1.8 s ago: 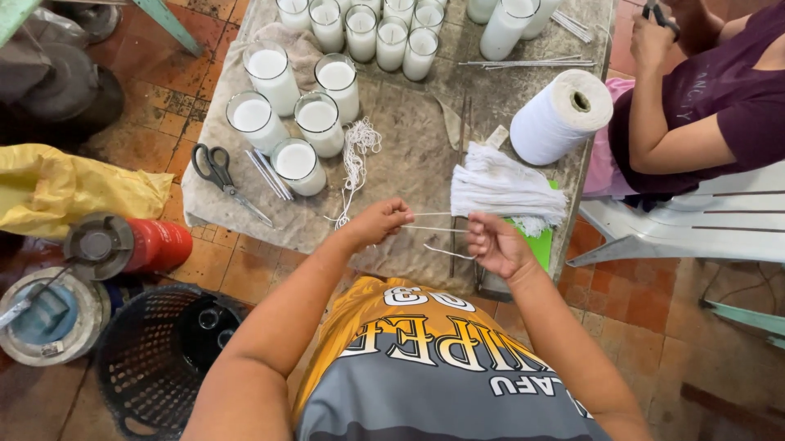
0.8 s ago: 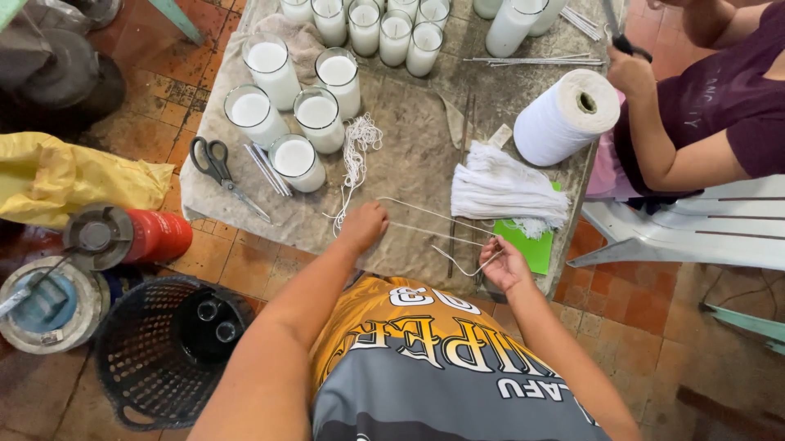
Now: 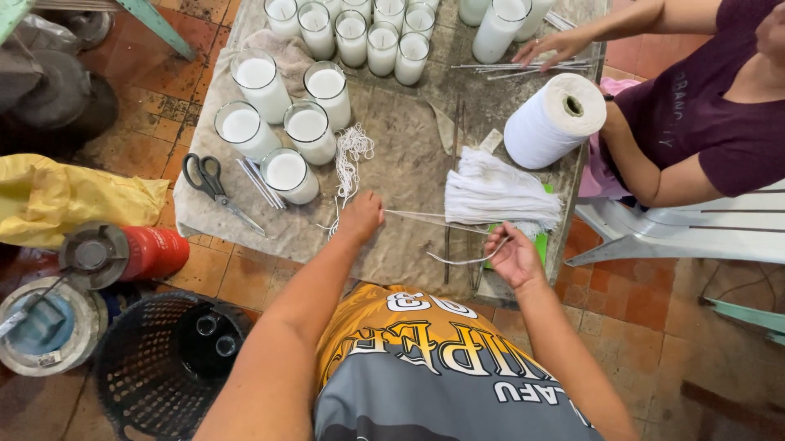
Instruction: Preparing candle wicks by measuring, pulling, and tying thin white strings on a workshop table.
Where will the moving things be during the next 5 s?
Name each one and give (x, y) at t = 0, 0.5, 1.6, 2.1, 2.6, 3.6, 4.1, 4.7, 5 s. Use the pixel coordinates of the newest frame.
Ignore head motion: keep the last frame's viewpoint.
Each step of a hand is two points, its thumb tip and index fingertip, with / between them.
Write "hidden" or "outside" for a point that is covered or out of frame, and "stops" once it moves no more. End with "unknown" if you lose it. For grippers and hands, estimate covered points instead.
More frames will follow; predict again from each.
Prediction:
bunch of looped white wick strings: (461, 229) (451, 222) (432, 207) (437, 226) (431, 233) (411, 224) (444, 195) (481, 247) (474, 245)
tangled pile of white strings: (350, 162) (350, 162) (350, 162) (350, 162) (350, 162) (350, 162) (350, 162) (360, 191) (350, 194)
left hand: (383, 212)/(376, 210) (433, 210)/(445, 202) (420, 209)/(419, 205) (428, 218)/(425, 211) (433, 217)/(433, 204) (408, 199)/(404, 195) (436, 199)/(440, 169) (336, 209)/(333, 215) (409, 209)/(409, 207)
right hand: (505, 224)/(503, 227) (428, 226)/(429, 220) (430, 211)/(431, 211) (435, 213)/(439, 214) (428, 265)/(434, 261) (399, 232)/(393, 209) (424, 199)/(423, 192) (502, 239)/(502, 243) (499, 241)/(500, 243)

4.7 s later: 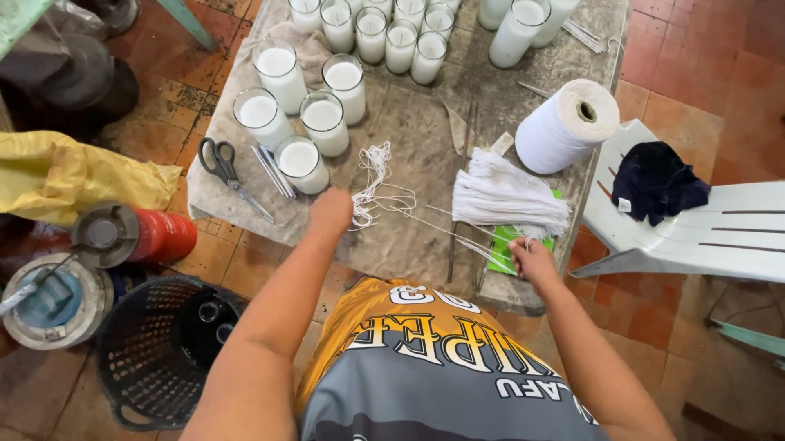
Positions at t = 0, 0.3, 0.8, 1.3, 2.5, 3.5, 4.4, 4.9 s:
bunch of looped white wick strings: (488, 250) (482, 247) (492, 246) (479, 238) (452, 203) (455, 188) (524, 225) (523, 216)
left hand: (347, 203)/(343, 209) (419, 207)/(419, 205) (419, 200)/(415, 200) (402, 208)/(397, 207) (447, 184)/(444, 176) (437, 184)/(436, 179) (420, 188)/(424, 180) (396, 186)/(391, 188)
right hand: (510, 243)/(509, 246) (507, 245)/(508, 247) (514, 241)/(514, 241) (493, 233)/(492, 233) (461, 173)/(456, 177) (446, 182)/(453, 177) (618, 171)/(643, 142) (503, 208)/(516, 169)

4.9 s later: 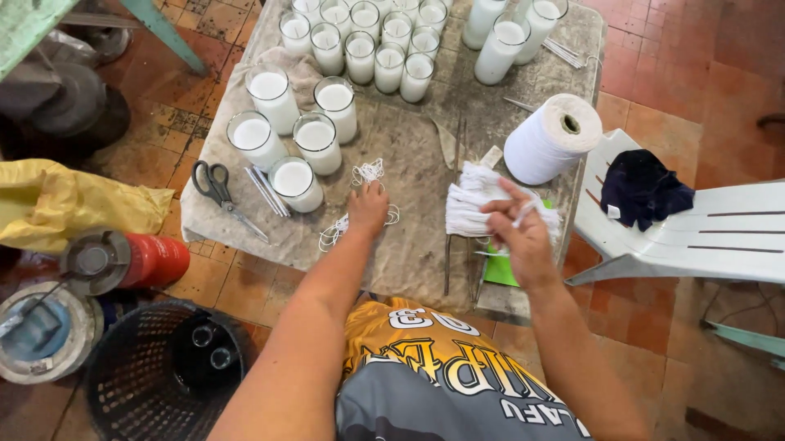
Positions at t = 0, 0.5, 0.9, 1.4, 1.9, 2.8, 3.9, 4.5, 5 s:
bunch of looped white wick strings: (513, 225) (441, 196) (428, 187) (480, 225) (481, 263) (460, 235) (471, 262) (453, 255) (479, 215)
tangled pile of white strings: (362, 198) (381, 228) (365, 225) (379, 215) (385, 214) (369, 226) stops
left hand: (388, 200)/(383, 202) (414, 188)/(406, 182) (392, 167)/(400, 152) (370, 210)/(366, 210) (370, 212)/(371, 206) (457, 220)/(458, 209) (401, 246)/(396, 245) (371, 265)/(366, 261) (361, 234)/(354, 232)
right hand: (493, 218)/(503, 180) (415, 203)/(417, 175) (400, 193)/(401, 182) (491, 200)/(496, 200) (492, 260)/(503, 247) (445, 237)/(442, 236) (484, 250)/(484, 250) (459, 251)/(458, 251) (485, 209)/(486, 209)

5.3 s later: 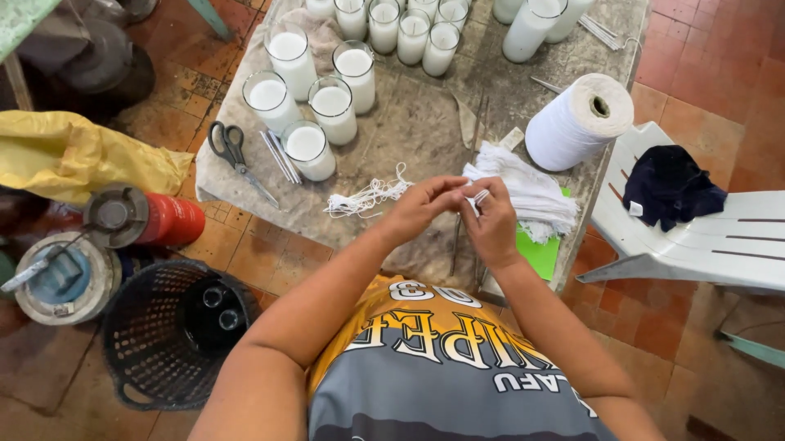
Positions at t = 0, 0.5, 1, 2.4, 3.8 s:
bunch of looped white wick strings: (473, 202) (465, 216) (463, 185) (483, 194) (465, 204)
tangled pile of white strings: (365, 196) (365, 196) (365, 196) (365, 196) (436, 205)
left hand: (462, 195)/(469, 180) (460, 210)/(462, 200) (442, 182)/(439, 176) (420, 193)/(422, 191) (453, 194)/(444, 208)
right hand: (456, 195)/(460, 191) (459, 209)/(447, 196) (450, 184)/(452, 183) (564, 158)/(523, 131) (456, 182)/(453, 181)

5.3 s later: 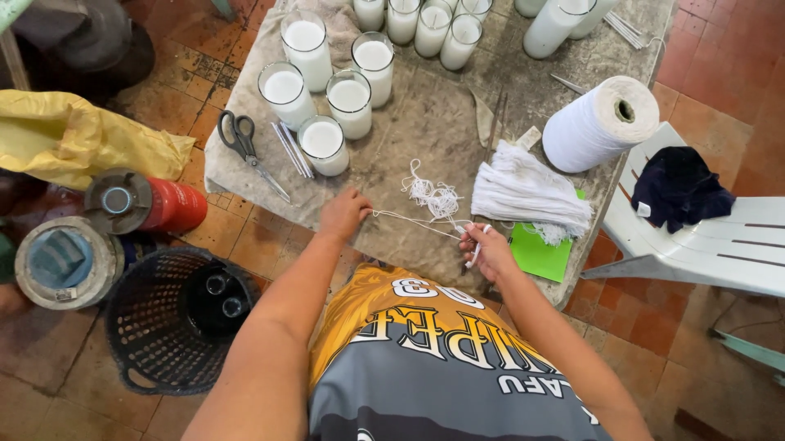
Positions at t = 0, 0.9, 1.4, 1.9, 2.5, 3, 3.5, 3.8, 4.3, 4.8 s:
bunch of looped white wick strings: (466, 240) (473, 209) (452, 232) (513, 161) (499, 157) (556, 159) (482, 157) (487, 138) (632, 168) (574, 191)
tangled pile of white strings: (432, 196) (432, 196) (432, 196) (432, 196) (432, 196) (435, 198) (445, 197) (456, 195) (419, 210) (394, 195)
left hand: (372, 210)/(369, 208) (474, 189)/(474, 180) (488, 173)/(489, 166) (484, 153)/(482, 148) (491, 142)/(490, 132) (413, 173)/(406, 172) (458, 147)/(459, 145) (466, 133)/(462, 128) (421, 165)/(426, 170) (420, 203)/(420, 198)
right hand: (467, 225)/(467, 226) (479, 182)/(481, 181) (475, 173)/(468, 166) (490, 148)/(492, 145) (498, 149)/(490, 165) (577, 121)/(620, 84) (456, 164)/(458, 130) (468, 144)/(463, 141) (680, 116)/(683, 121) (557, 182)/(555, 181)

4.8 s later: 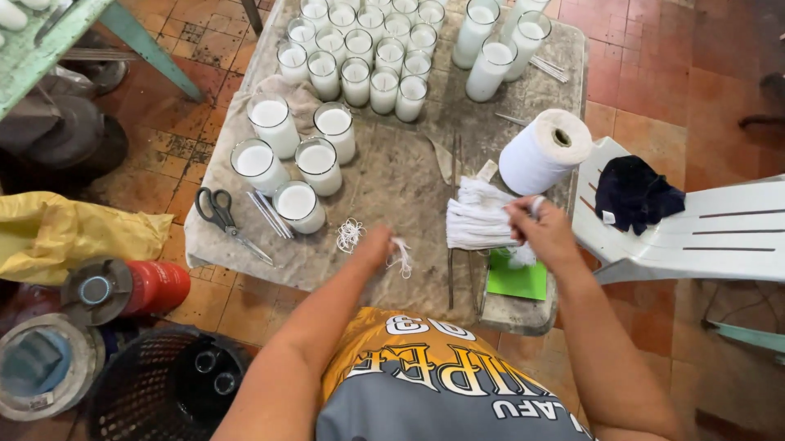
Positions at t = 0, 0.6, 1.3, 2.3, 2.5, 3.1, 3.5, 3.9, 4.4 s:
bunch of looped white wick strings: (527, 216) (463, 222) (453, 273) (448, 269) (457, 260) (455, 254) (468, 258) (473, 221) (465, 247)
tangled pile of white strings: (370, 243) (358, 216) stops
left hand: (396, 246)/(396, 242) (438, 231)/(448, 236) (392, 259)/(391, 256) (357, 276)/(349, 275) (356, 268)/(348, 267) (458, 234)/(459, 220) (469, 253)/(472, 244) (450, 220)/(447, 214) (456, 224)/(452, 218)
right hand: (510, 209)/(509, 209) (447, 223)/(444, 222) (452, 262)/(452, 263) (452, 243)/(450, 248) (468, 228)/(469, 227) (451, 229)/(452, 228) (460, 233)/(455, 240) (458, 221)/(458, 221) (463, 218)/(464, 219)

